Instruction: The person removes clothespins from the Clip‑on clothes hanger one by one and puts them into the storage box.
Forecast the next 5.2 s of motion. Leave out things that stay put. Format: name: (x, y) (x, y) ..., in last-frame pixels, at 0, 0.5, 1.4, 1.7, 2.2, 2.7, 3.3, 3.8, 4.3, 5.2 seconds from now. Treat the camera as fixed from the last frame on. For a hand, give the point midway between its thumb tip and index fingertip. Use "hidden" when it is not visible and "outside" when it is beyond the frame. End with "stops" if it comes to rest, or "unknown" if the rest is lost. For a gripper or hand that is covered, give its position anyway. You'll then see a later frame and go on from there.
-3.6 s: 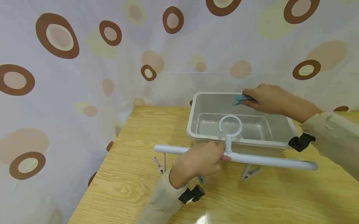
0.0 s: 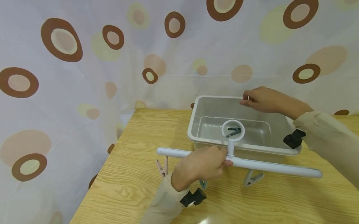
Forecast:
white clip-on clothes hanger: (231, 160) (234, 155) (236, 153) (235, 153) (235, 152) (235, 153) (235, 154) stops
light gray clothespin: (252, 179) (259, 176) (262, 174) (261, 174) (261, 172) (262, 173) (262, 176) (261, 175) (266, 178) (285, 178)
left hand: (229, 161) (230, 157) stops
right hand: (243, 104) (252, 105) (309, 119) (320, 130) (323, 152) (312, 168) (265, 175) (255, 173) (262, 173) (279, 173)

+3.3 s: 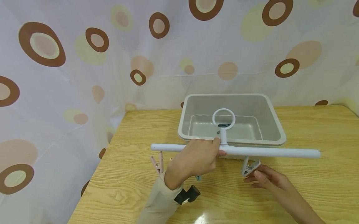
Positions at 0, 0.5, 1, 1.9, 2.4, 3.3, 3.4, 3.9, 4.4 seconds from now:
white clip-on clothes hanger: (224, 149) (224, 150) (224, 151) (226, 151) (214, 139) (221, 149) stops
light gray clothespin: (249, 168) (248, 168) (253, 170) (270, 169) (281, 164) (293, 158) (293, 158) (300, 154) (303, 148)
mint green clothespin: (198, 178) (198, 178) (198, 178) (198, 179) (190, 172) (195, 176) stops
left hand: (222, 151) (222, 152) (223, 152) (221, 152) (213, 145) (217, 151) stops
right hand: (253, 168) (243, 166) (249, 165) (264, 164) (281, 164) (295, 161) (294, 159) (301, 154) (302, 145)

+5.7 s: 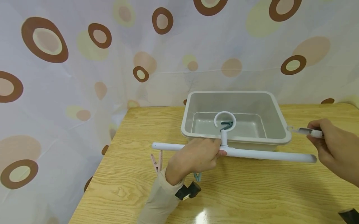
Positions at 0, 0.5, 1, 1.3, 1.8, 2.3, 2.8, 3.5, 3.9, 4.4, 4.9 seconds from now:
light gray clothespin: (309, 132) (304, 126) (303, 119) (299, 113) (295, 107) (281, 97) (268, 88) (247, 84) (239, 84) (229, 91) (231, 105)
right hand: (308, 126) (304, 120) (302, 114) (300, 108) (294, 105) (283, 99) (270, 91) (252, 87) (243, 87) (234, 94) (235, 108)

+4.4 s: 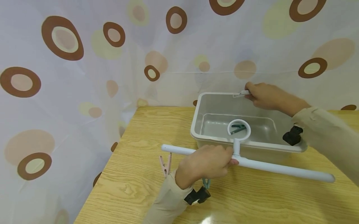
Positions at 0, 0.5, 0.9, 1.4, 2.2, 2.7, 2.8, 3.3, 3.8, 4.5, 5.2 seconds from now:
white clip-on clothes hanger: (236, 159) (236, 159) (236, 160) (237, 159) (239, 160) (237, 157) (237, 156) (237, 153) (243, 155) (257, 133) (245, 132)
light gray clothespin: (242, 93) (243, 107) hidden hidden (251, 139) stops
mint green clothespin: (206, 183) (206, 182) (206, 183) (206, 182) (208, 183) (208, 181) (209, 180) (209, 179) (215, 184) (224, 153) (223, 156)
left hand: (233, 161) (233, 160) (233, 161) (233, 160) (237, 160) (235, 157) (235, 156) (235, 155) (240, 156) (239, 175) (235, 154)
right hand: (247, 96) (247, 110) (249, 112) (248, 111) (259, 111) (263, 127) (261, 133) (254, 153) (258, 158) (273, 140) (261, 135)

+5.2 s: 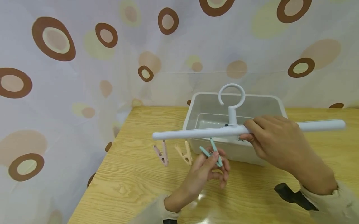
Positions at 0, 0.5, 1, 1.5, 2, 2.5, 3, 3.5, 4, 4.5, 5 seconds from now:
white clip-on clothes hanger: (233, 130) (235, 131) (240, 128) (239, 129) (236, 130) (240, 129) (249, 130) (253, 140) (257, 149) (261, 153) (262, 157)
mint green clothespin: (213, 154) (209, 152) (211, 145) (208, 140) (208, 143) (208, 144) (209, 143) (201, 121) (205, 107) (211, 100) (211, 97)
left hand: (225, 152) (219, 146) (221, 139) (214, 138) (213, 143) (214, 145) (214, 142) (206, 121) (209, 110) (214, 104) (215, 102)
right hand: (248, 133) (248, 134) (252, 130) (252, 134) (250, 133) (253, 132) (261, 133) (266, 142) (270, 151) (273, 154) (275, 158)

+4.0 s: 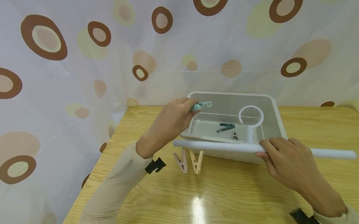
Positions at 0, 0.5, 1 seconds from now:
white clip-on clothes hanger: (250, 147) (253, 151) (255, 155)
mint green clothespin: (199, 106) (204, 99) (205, 97)
left hand: (203, 109) (208, 104) (209, 102)
right hand: (263, 150) (266, 153) (268, 156)

